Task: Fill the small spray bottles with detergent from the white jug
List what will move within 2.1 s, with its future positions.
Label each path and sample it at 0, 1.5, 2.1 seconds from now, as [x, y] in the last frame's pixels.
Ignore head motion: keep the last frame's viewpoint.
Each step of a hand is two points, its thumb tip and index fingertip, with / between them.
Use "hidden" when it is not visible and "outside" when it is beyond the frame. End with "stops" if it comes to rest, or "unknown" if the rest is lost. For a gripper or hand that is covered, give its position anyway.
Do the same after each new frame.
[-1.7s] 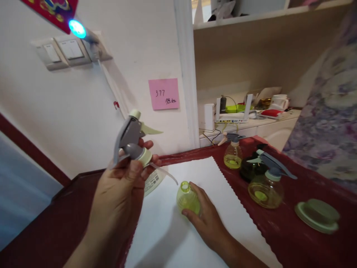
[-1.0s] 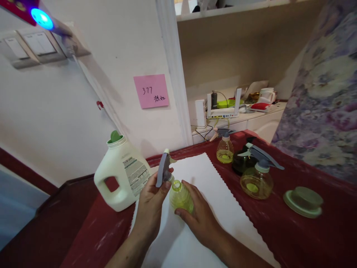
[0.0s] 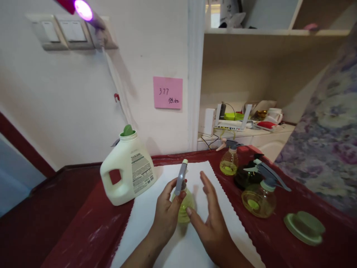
yellow-green clear bottle: [186, 206] [181, 207] [176, 201]
grey spray head with pale green trigger: [182, 177] [186, 187] [178, 184]
left hand: [185, 187]/[183, 178] [186, 197]/[181, 188] [192, 196]/[181, 187]
right hand: [193, 206]/[203, 176] [195, 179]/[174, 189] [179, 185]/[183, 189]

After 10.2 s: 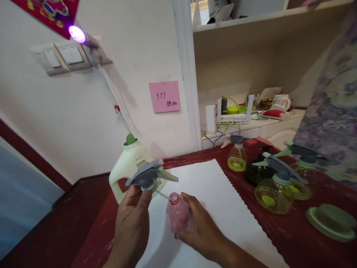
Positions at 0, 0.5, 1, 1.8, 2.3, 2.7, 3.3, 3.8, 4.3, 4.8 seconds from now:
grey spray head with green collar: [148, 175] [105, 183] [24, 227] [86, 229] [85, 236] stops
white detergent jug: [133, 167] [133, 167] [133, 167] [133, 167] [133, 167] [132, 180] [92, 207] [73, 238] [84, 231] [79, 227]
left hand: [148, 186]/[147, 174] [102, 197]/[118, 186] [9, 245]/[29, 239] [84, 230]/[85, 240] [85, 209]/[85, 205] [124, 180]/[125, 179] [83, 194]/[83, 189] [61, 229]/[61, 220] [68, 235]/[64, 227] [63, 226]/[68, 232]

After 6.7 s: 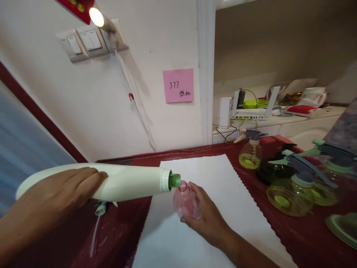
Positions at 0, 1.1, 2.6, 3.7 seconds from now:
left hand: [87, 193]/[106, 181] [90, 195]/[107, 181] [94, 193]/[107, 180] [92, 188]/[100, 183]

